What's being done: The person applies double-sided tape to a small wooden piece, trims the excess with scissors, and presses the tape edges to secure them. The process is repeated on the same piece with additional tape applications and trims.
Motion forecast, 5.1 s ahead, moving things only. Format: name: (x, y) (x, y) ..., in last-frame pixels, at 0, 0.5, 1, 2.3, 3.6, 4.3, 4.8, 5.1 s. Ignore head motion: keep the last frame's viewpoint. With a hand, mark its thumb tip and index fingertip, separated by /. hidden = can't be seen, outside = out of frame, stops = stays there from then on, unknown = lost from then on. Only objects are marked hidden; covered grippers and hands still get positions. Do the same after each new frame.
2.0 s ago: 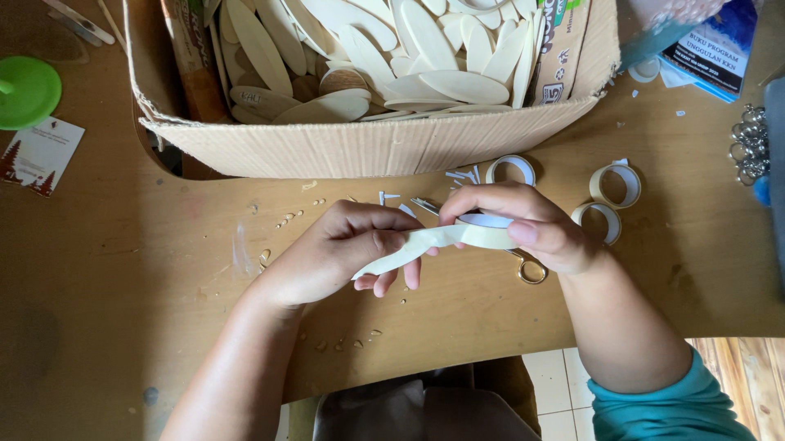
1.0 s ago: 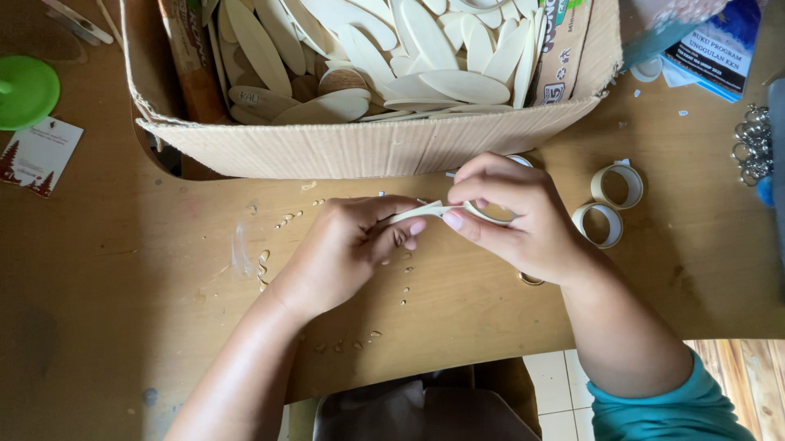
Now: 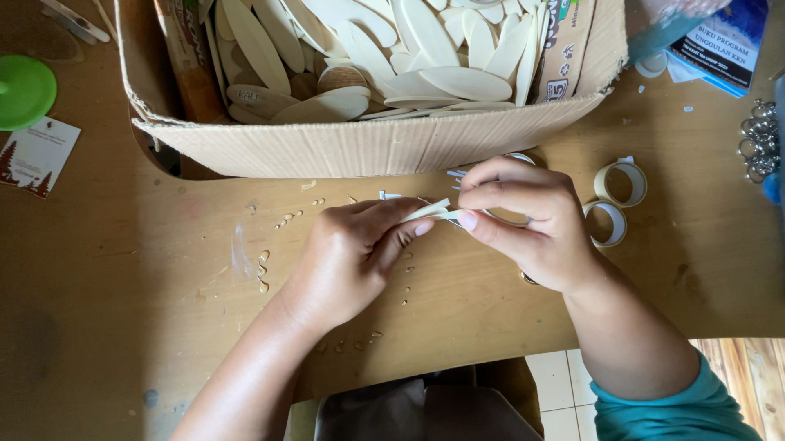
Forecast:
oval wooden piece: (423, 212) (424, 218) (422, 231) (424, 250) (427, 243) (444, 283) (440, 281) (438, 276)
roll of double-sided tape: (497, 217) (501, 214) (502, 224) (492, 220) (473, 179) (480, 177) stops
left hand: (425, 220)/(432, 204) (427, 228)/(434, 216) (434, 238)/(425, 242) (429, 236)/(434, 256) (417, 227)/(446, 263) (460, 290)/(459, 257) (456, 290)/(474, 222) (456, 283)/(473, 215)
right hand: (463, 211)/(453, 218) (461, 209)/(454, 218) (460, 223)/(456, 234) (463, 256)/(440, 215) (488, 158)/(494, 154) (492, 158)/(504, 149) (491, 157)/(501, 150) (494, 150)/(507, 145)

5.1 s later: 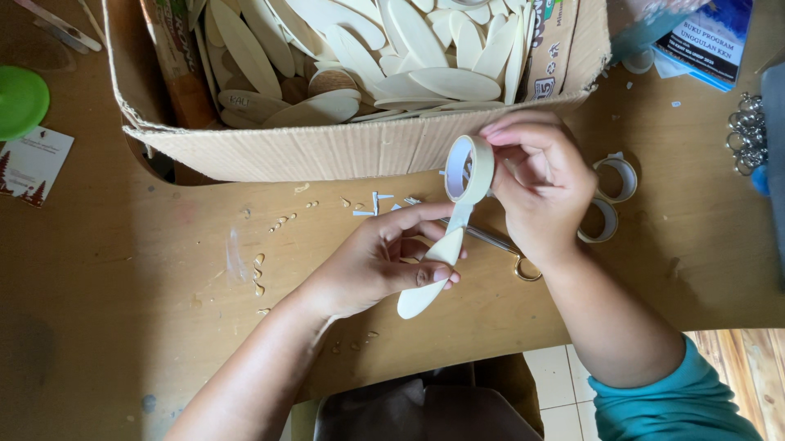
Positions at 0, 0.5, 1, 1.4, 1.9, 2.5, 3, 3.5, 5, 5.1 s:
oval wooden piece: (430, 273) (432, 278) (421, 264) (423, 264) (424, 255) (420, 263) (422, 257) (423, 257) (423, 277) (415, 271)
roll of double-sided tape: (469, 169) (474, 176) (447, 143) (445, 144) (436, 135) (422, 128) (414, 124) (416, 127) (454, 157) (442, 146)
gold-handled scissors: (483, 235) (483, 235) (483, 235) (483, 235) (495, 243) (503, 283) (485, 280) (480, 281) (523, 289) (530, 285)
left hand: (448, 280)/(464, 213) (449, 287)/(468, 221) (432, 269)/(449, 194) (438, 271)/(444, 192) (438, 261)/(439, 185) (430, 264)/(437, 182) (431, 259)/(428, 181) (432, 259)/(429, 179) (434, 281)/(450, 211) (428, 278)/(443, 203)
right hand: (481, 148)/(493, 143) (489, 149)/(498, 151) (533, 129)/(547, 106) (541, 261)/(537, 254) (534, 259)/(540, 259) (529, 329)/(546, 308) (495, 350)/(506, 321) (490, 345)/(506, 324) (573, 350)/(549, 325) (588, 345)/(563, 323)

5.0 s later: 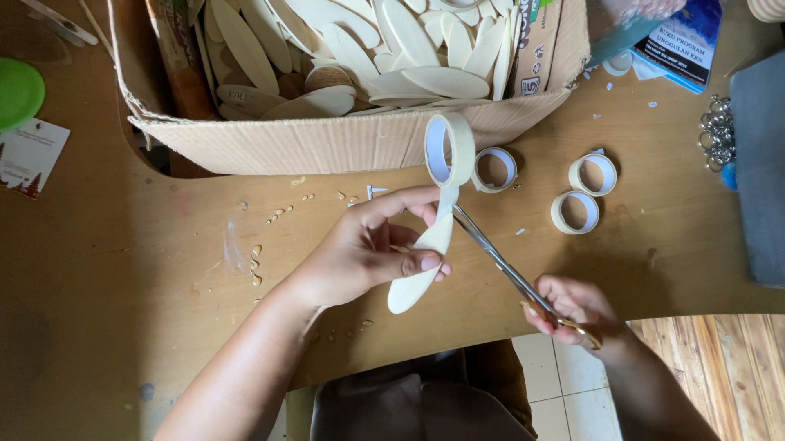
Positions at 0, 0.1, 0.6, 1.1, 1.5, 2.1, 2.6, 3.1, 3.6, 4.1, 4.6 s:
oval wooden piece: (421, 262) (414, 257) (404, 267) (403, 275) (413, 277) (412, 277) (413, 274) (392, 282) (384, 263) (384, 256) (384, 253)
roll of double-sided tape: (450, 149) (439, 139) (460, 179) (467, 192) (481, 231) (482, 235) (484, 237) (476, 221) (419, 190) stops
gold-handled scissors: (514, 274) (521, 271) (554, 280) (549, 278) (539, 276) (535, 276) (536, 275) (534, 270) (524, 303) (488, 228) (469, 227)
left hand: (432, 266)/(446, 200) (426, 263)/(440, 192) (418, 279)/(442, 217) (416, 286)/(450, 228) (405, 291)/(453, 258) (406, 290)/(457, 258) (407, 287)/(457, 258) (400, 292)/(450, 248) (380, 278)/(428, 231) (379, 274)/(419, 235) (390, 275)/(410, 223)
right hand: (560, 333)/(538, 312) (574, 329)/(551, 310) (617, 329)/(613, 305) (609, 314)/(611, 301) (620, 298)/(629, 285) (618, 294)/(636, 278) (604, 288)/(633, 279) (596, 294)/(624, 278) (580, 331)/(603, 296) (532, 277)/(553, 249) (511, 255)/(521, 248)

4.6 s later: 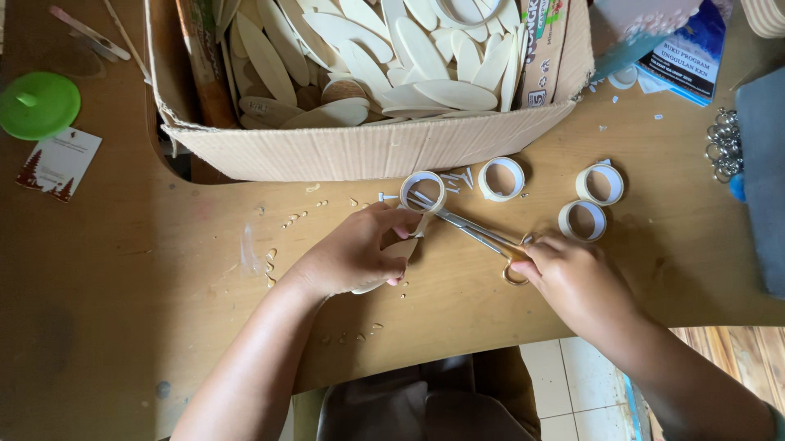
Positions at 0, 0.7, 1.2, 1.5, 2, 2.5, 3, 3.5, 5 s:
oval wooden piece: (392, 257) (381, 243) (406, 216) (401, 219) (414, 219) (413, 216) (441, 224) (457, 214) (454, 204)
roll of double-sided tape: (423, 194) (441, 188) (434, 197) (436, 193) stops
gold-handled scissors: (476, 233) (495, 232) stops
left hand: (398, 278)/(419, 228) (394, 264)/(406, 223) (406, 198)/(424, 174) (395, 191)/(432, 179) (408, 195)/(438, 182) (400, 192)/(439, 181) (424, 199)/(451, 221) (457, 272)/(471, 215) (449, 232)/(465, 212)
right hand: (518, 262)/(527, 255) (446, 213)/(445, 212) (449, 214)/(443, 215) (454, 201)/(442, 201) (458, 216)/(437, 188) (457, 214)/(431, 168) (456, 203)/(460, 185) (467, 181)/(468, 171) (464, 194)/(453, 170)

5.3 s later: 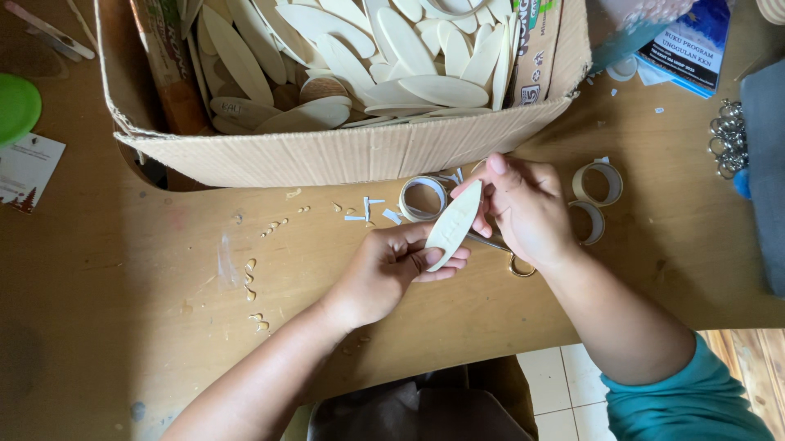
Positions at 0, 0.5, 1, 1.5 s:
oval wooden piece: (454, 225) (455, 239) (452, 234) (449, 208)
left hand: (440, 250)/(459, 231) (440, 261)/(463, 248) (436, 255)/(459, 244) (442, 243)/(447, 234)
right hand: (489, 163)/(458, 187) (485, 166)/(459, 192) (479, 168)/(449, 200) (445, 204)/(446, 178)

